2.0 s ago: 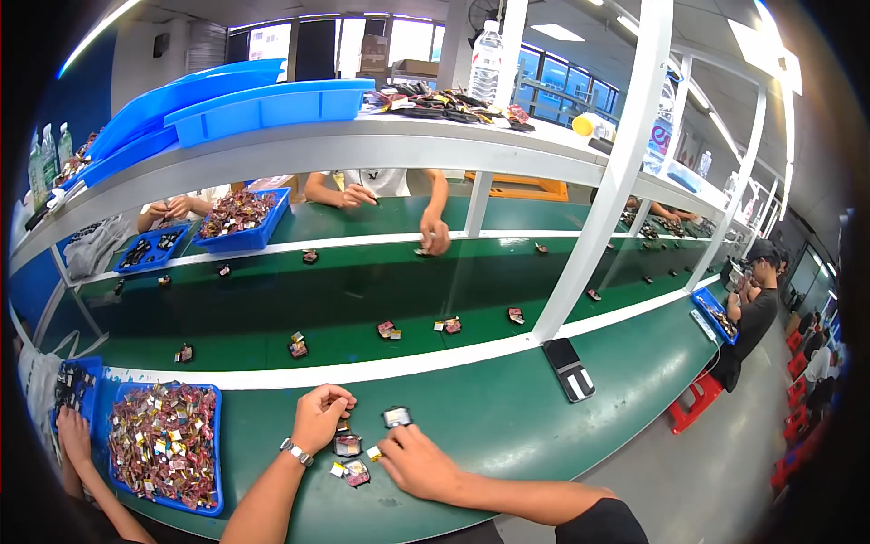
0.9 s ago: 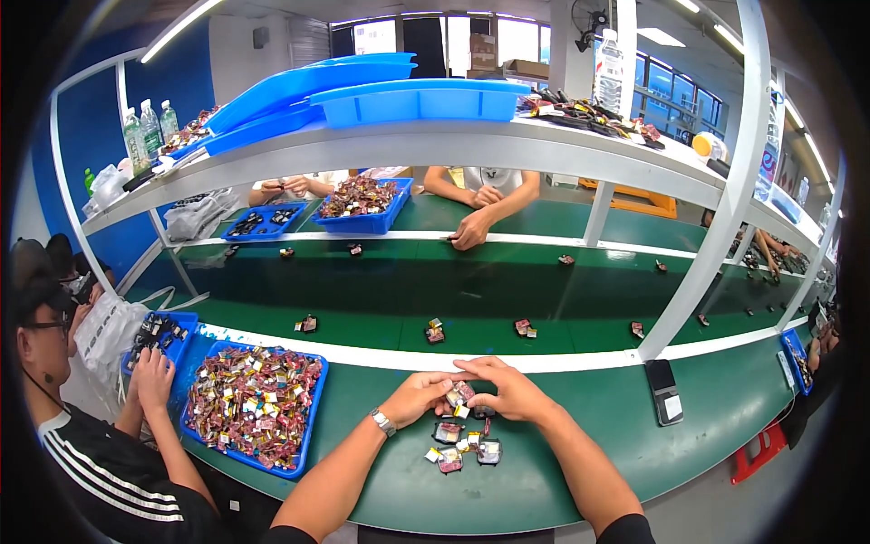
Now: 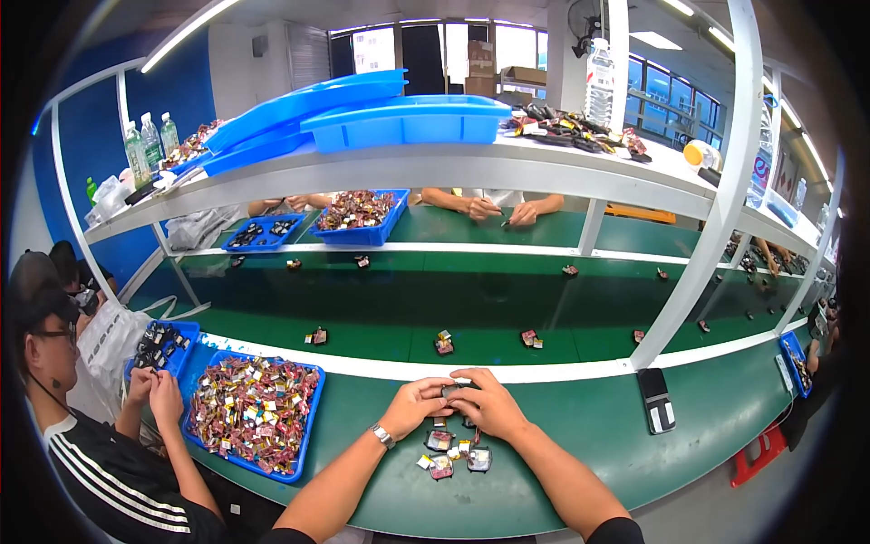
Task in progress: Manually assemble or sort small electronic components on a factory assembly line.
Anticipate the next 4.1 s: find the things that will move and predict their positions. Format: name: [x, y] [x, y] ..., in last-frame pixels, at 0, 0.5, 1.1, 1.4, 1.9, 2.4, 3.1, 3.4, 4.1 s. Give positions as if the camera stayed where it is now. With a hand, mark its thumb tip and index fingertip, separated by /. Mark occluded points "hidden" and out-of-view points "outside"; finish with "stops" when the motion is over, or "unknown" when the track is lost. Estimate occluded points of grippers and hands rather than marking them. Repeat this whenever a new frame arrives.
black module with red circuit board: [453, 392] [458, 394] [456, 394] [456, 392] [452, 389] [448, 390] [448, 391] [450, 391] [540, 337]
right hand: [456, 404]/[453, 399] [455, 406]/[453, 403] [451, 403]/[448, 396] [451, 404]/[447, 395] [444, 405]/[440, 394] [452, 396]/[453, 391] [457, 401]/[452, 392] [454, 399]/[452, 390] [528, 336]/[529, 331]

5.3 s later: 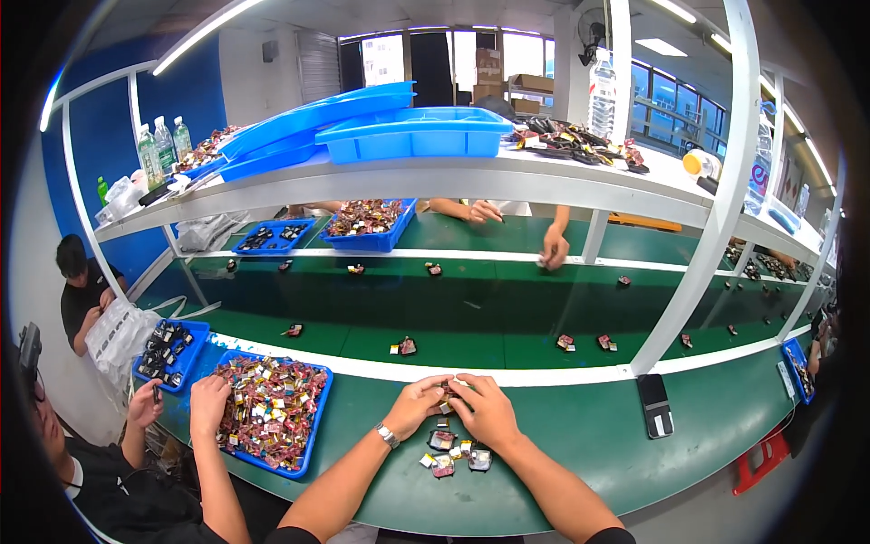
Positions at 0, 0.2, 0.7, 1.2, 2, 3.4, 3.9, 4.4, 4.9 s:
left hand: [442, 390]/[452, 378] [442, 389]/[451, 374] [449, 399]/[454, 386] [452, 405]/[456, 387] [445, 401]/[452, 387] stops

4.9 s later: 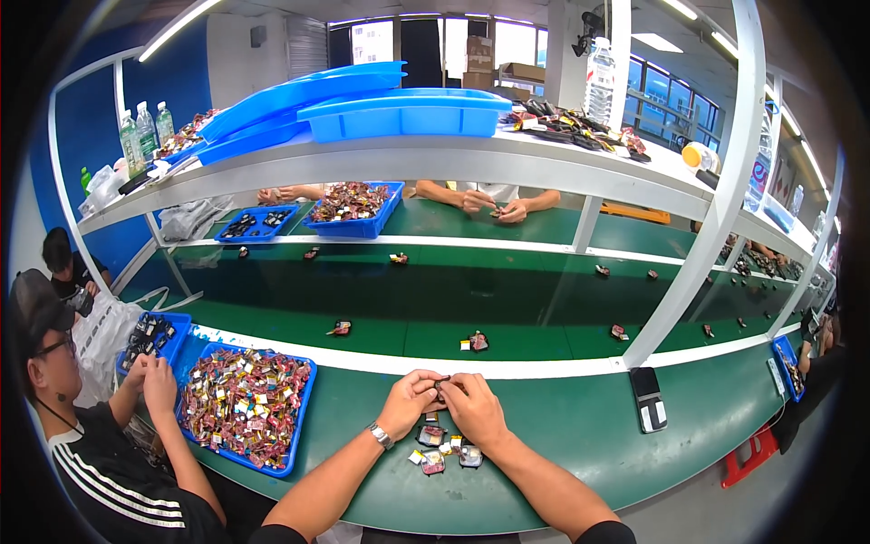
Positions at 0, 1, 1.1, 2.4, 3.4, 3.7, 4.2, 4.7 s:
black module with red circuit board: [442, 385] [452, 383] [448, 381] [562, 335] stops
black module with red circuit board: [477, 341] [477, 341] [477, 341] [438, 407] [435, 400] [446, 396] stops
right hand: [446, 394]/[444, 387] [451, 383]/[452, 374] [455, 378]/[456, 370] [452, 414]/[446, 381] [448, 403]/[447, 398] [444, 406]/[444, 400] [441, 403]/[438, 396] [438, 403]/[433, 393]

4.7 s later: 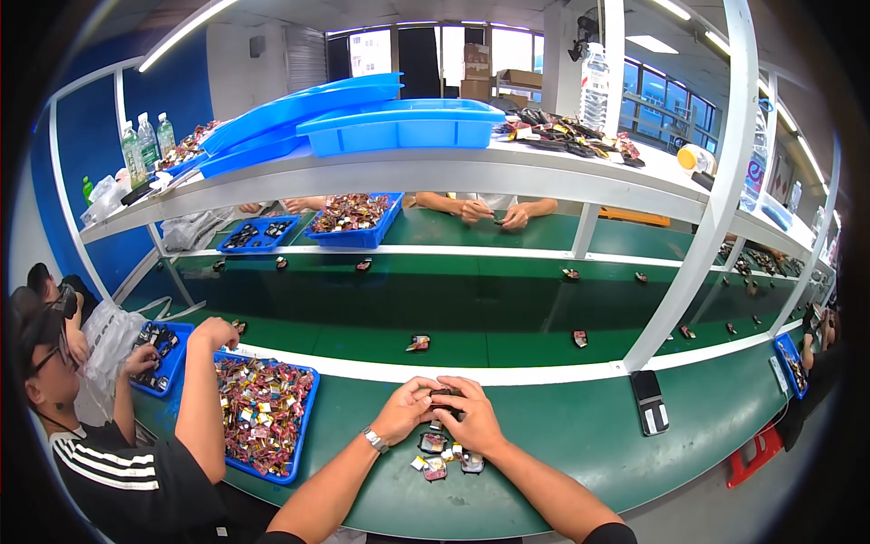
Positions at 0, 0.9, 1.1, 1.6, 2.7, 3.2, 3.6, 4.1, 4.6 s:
black module with red circuit board: [444, 398] [450, 397] [450, 398] [455, 396] [449, 396] [498, 346] [516, 343] [570, 339] [570, 339]
black module with red circuit board: [419, 343] [419, 343] [419, 343] [419, 343] [419, 343] [419, 343] [419, 343] [473, 356] [435, 404]
left hand: [433, 400]/[438, 390] [432, 399]/[439, 390] [432, 399]/[440, 390] [430, 398]/[436, 389] [435, 399]/[442, 388] [430, 392]/[436, 377] [467, 435]/[463, 432] [478, 442]/[470, 441] [431, 394]/[441, 388]
right hand: [440, 411]/[434, 400] [442, 408]/[437, 400] [443, 409]/[438, 399] [439, 408]/[434, 397] [445, 401]/[447, 397] [491, 345]/[497, 332] [471, 351]/[496, 340] [474, 365]/[485, 346] [446, 415]/[447, 399]

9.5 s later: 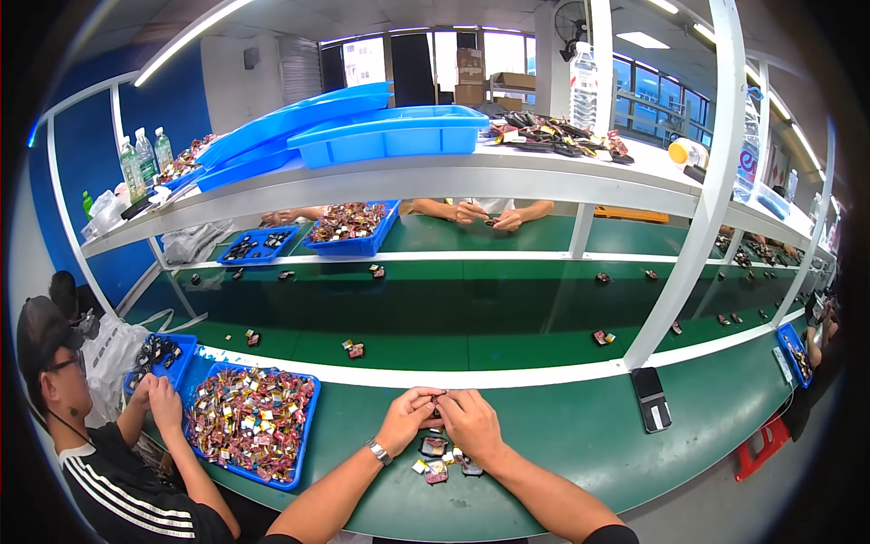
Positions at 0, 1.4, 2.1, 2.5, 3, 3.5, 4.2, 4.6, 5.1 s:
black module with red circuit board: [439, 403] [529, 342] stops
black module with red circuit board: [355, 350] [355, 350] [420, 412] [427, 403] [427, 404] [434, 407] stops
left hand: [432, 403]/[440, 394] [405, 386]/[405, 383] [427, 398]/[443, 397] [425, 399]/[435, 382] [429, 409]/[435, 394] [430, 413]/[438, 396] [426, 404]/[435, 393] stops
right hand: [443, 407]/[443, 402] [398, 347]/[418, 334] [446, 421]/[433, 392] [440, 410]/[434, 399] [443, 417]/[440, 409] [441, 415]/[440, 410] [436, 413]/[433, 405] stops

